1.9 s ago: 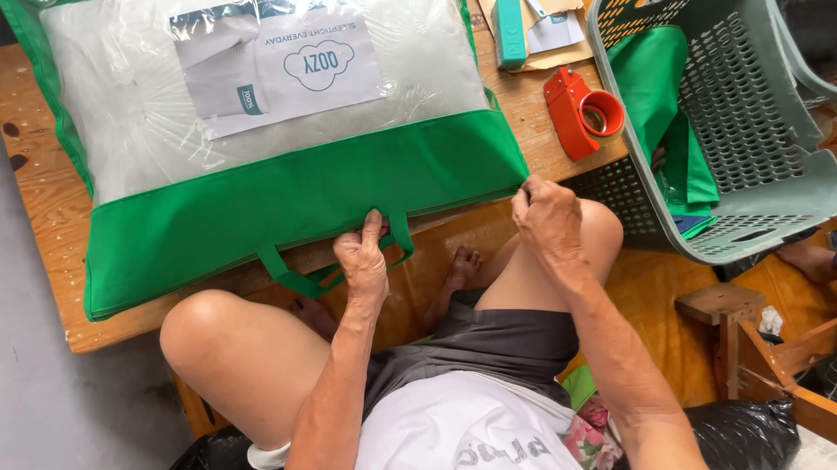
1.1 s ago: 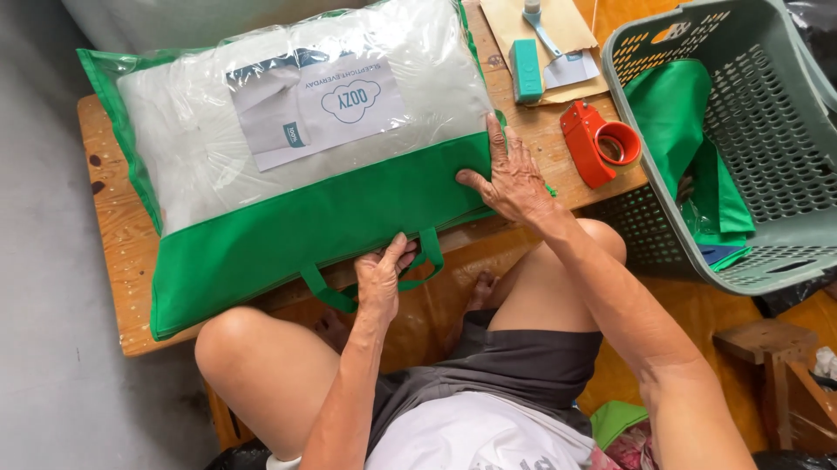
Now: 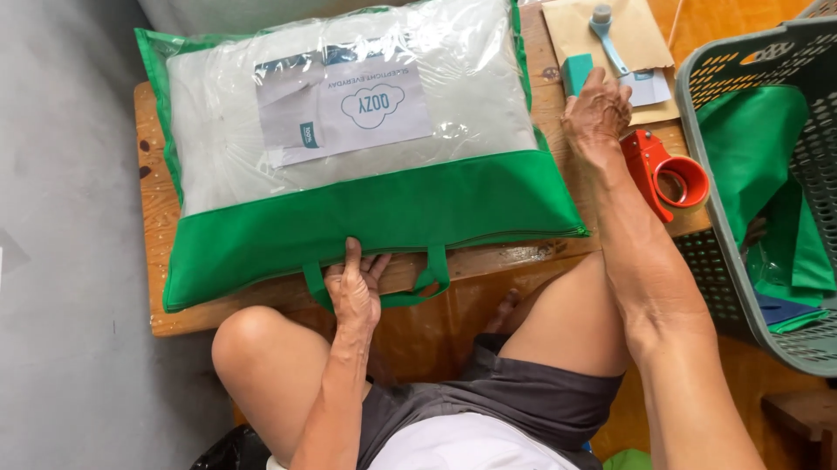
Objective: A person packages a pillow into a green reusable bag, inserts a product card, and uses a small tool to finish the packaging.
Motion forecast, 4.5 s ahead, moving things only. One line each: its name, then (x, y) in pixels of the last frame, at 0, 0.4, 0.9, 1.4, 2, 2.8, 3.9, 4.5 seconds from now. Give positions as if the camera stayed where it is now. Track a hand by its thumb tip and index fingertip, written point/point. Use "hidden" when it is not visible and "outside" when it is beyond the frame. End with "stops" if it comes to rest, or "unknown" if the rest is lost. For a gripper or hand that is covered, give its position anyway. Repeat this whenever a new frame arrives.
pillow in green and clear zip bag: (356, 141) (340, 138) (335, 148) (337, 145) (347, 133) (350, 144) (341, 152) (345, 150)
teal eraser block with felt pad: (581, 81) (425, 120) (391, 256) (356, 231) (385, 240) (533, 186) (572, 213) (591, 183)
left hand: (352, 243)/(358, 239) (352, 249)/(361, 244) (328, 257)/(351, 253) (358, 249)/(366, 246) (401, 252)/(407, 247) (426, 238)/(421, 231) (423, 247)/(422, 240) (424, 248)/(421, 237)
right hand: (577, 98)/(592, 87) (445, 138)/(447, 88) (420, 248)/(393, 242) (374, 251)/(370, 223) (402, 263)/(397, 228) (520, 204)/(548, 153) (566, 228)/(590, 183) (575, 204)/(628, 162)

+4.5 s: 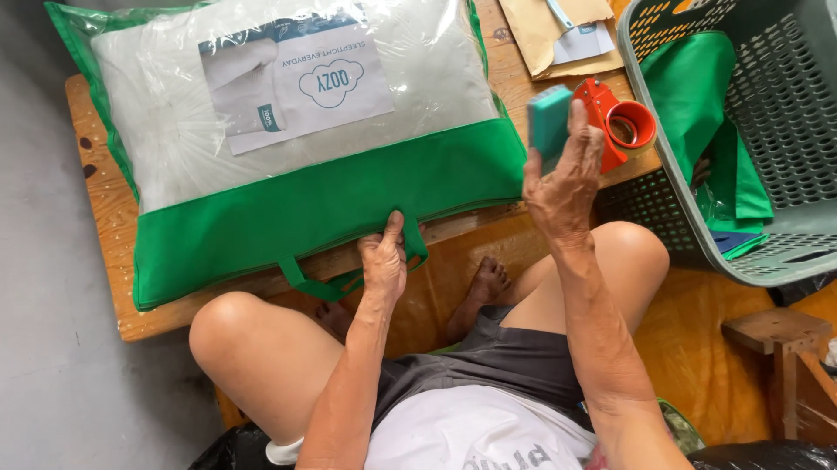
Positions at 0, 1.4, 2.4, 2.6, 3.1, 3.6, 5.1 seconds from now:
pillow in green and clear zip bag: (303, 128) (299, 121) (299, 127) (303, 126) (307, 122) (307, 115) (317, 112)
teal eraser block with felt pad: (549, 125) (375, 221) (279, 221) (296, 217) (404, 163) (441, 130) (212, 294)
left hand: (398, 220)/(394, 211) (333, 219)/(342, 224) (310, 238)/(323, 221) (306, 241)/(325, 223) (318, 233)/(337, 219) (239, 301)/(230, 295) (227, 303)/(203, 307)
right hand: (537, 151)/(581, 99) (391, 236)/(374, 207) (302, 241)/(298, 206) (313, 242)/(308, 207) (401, 190)/(414, 155) (434, 155)/(454, 116) (246, 303)/(203, 282)

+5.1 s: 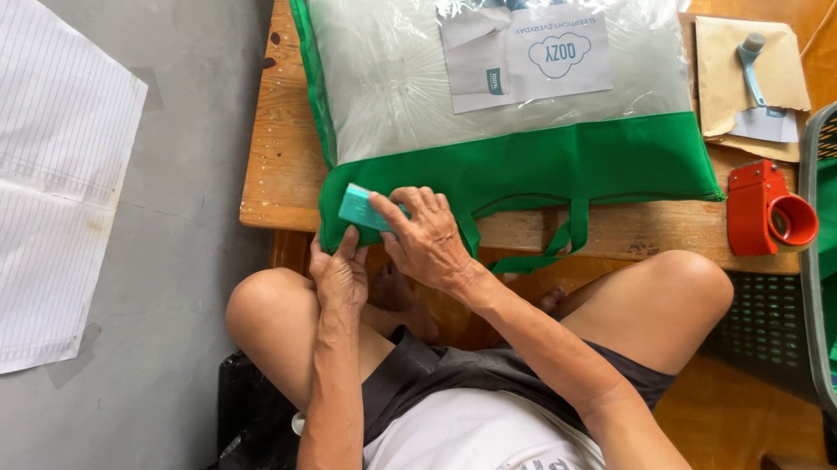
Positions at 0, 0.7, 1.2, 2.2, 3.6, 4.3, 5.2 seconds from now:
teal eraser block with felt pad: (369, 210) (393, 168) (418, 191) (329, 221) (348, 202) (329, 250) (386, 205)
left hand: (356, 224)/(328, 219) (322, 224)/(329, 215) (320, 228)/(335, 215) (329, 239)/(328, 226) (270, 274)/(334, 224) (299, 251)/(333, 235) (354, 228)/(356, 222)
right hand: (387, 231)/(371, 196) (395, 192)/(407, 151) (428, 216)/(432, 180) (348, 244)/(328, 205) (366, 227)/(353, 186) (350, 261)/(322, 234) (397, 227)/(400, 177)

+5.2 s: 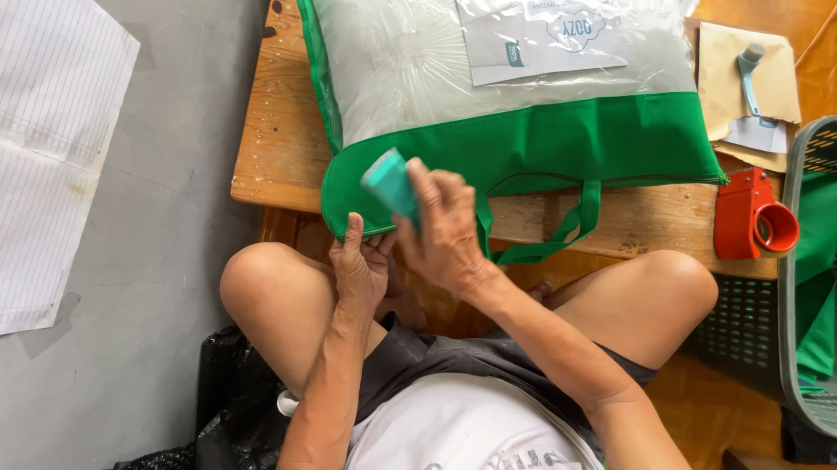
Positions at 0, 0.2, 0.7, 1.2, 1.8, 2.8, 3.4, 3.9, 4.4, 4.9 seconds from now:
pillow in green and clear zip bag: (510, 72) (512, 74) (518, 80) (511, 80) (515, 84) (509, 93) (512, 82) (507, 59) (499, 78) (500, 78)
teal eraser block with felt pad: (394, 188) (441, 168) (449, 165) (491, 169) (565, 142) (676, 159) (641, 151) (634, 217) (600, 198) (562, 334)
left hand: (356, 210)/(358, 205) (356, 211)/(352, 205) (432, 193)/(430, 194) (461, 200)/(458, 199) (460, 198)/(447, 234) (460, 197)/(467, 208) (426, 185)/(429, 187) (424, 155)/(359, 143) (518, 242)/(504, 248) (542, 246)/(529, 239)
right hand: (402, 212)/(412, 160) (450, 195)/(458, 149) (459, 188)/(434, 164) (494, 189)/(486, 163) (557, 167)/(585, 136) (646, 171)/(715, 143) (619, 171)/(667, 133) (622, 222)/(661, 194) (599, 221)/(608, 184) (570, 348)/(549, 309)

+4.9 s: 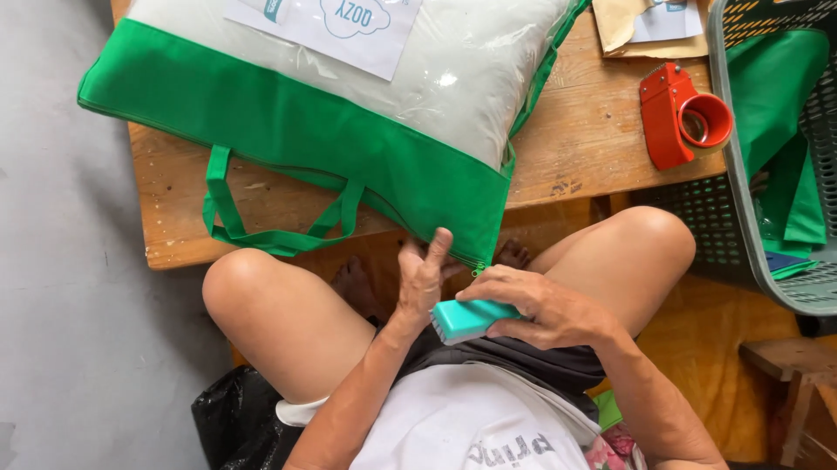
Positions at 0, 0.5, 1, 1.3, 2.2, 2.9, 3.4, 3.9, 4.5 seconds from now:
pillow in green and clear zip bag: (340, 68) (340, 75) (334, 84) (339, 79) (334, 54) (344, 62) (334, 59) (343, 52) (351, 51)
teal eraser block with felt pad: (471, 319) (509, 164) (525, 132) (567, 93) (450, 192) (300, 223) (298, 99) (315, 196) (341, 177)
left hand: (446, 226)/(441, 218) (436, 270)/(437, 259) (370, 278)/(363, 281) (356, 259)/(347, 269) (270, 204)/(262, 207) (289, 239)/(322, 235) (288, 242)/(318, 239) (299, 235)/(314, 231) (328, 230)/(331, 221)
right hand: (484, 329)/(451, 297) (508, 182)/(520, 150) (517, 158)/(537, 134) (559, 109)/(576, 88) (463, 216)/(456, 164) (325, 233)/(282, 213) (335, 109)/(288, 87) (338, 216)/(299, 191) (359, 198)/(331, 170)

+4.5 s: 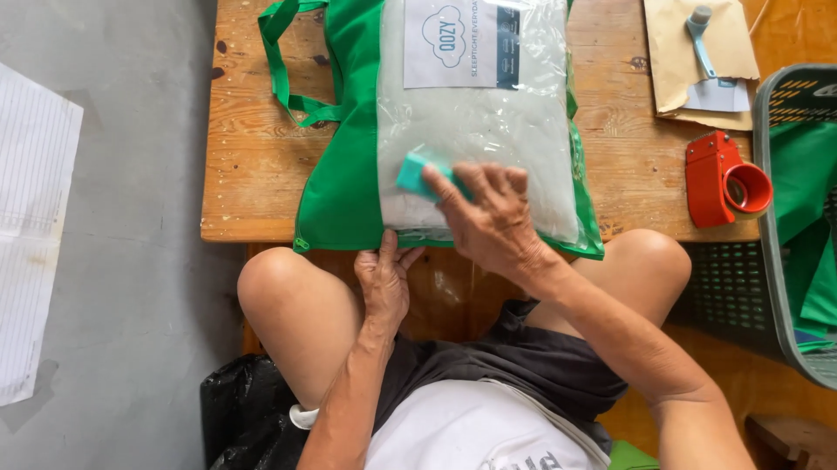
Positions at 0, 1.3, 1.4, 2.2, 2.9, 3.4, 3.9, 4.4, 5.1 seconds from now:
pillow in green and clear zip bag: (447, 72) (435, 63) (435, 68) (434, 72) (443, 74) (448, 67) (452, 68) (465, 68) (477, 65)
teal eraser block with felt pad: (429, 179) (390, 43) outside outside outside (478, 235) outside (555, 232) (679, 175)
left hand: (390, 229)/(392, 221) (391, 239)/(390, 232) (390, 239)/(393, 230) (389, 236)/(391, 220) (409, 238)/(415, 230) (410, 212)/(417, 216) (407, 226)/(419, 243) (459, 242)/(463, 276) (521, 145)/(471, 64)
right hand: (440, 201)/(423, 171) (442, 56)/(397, 17) outside unknown

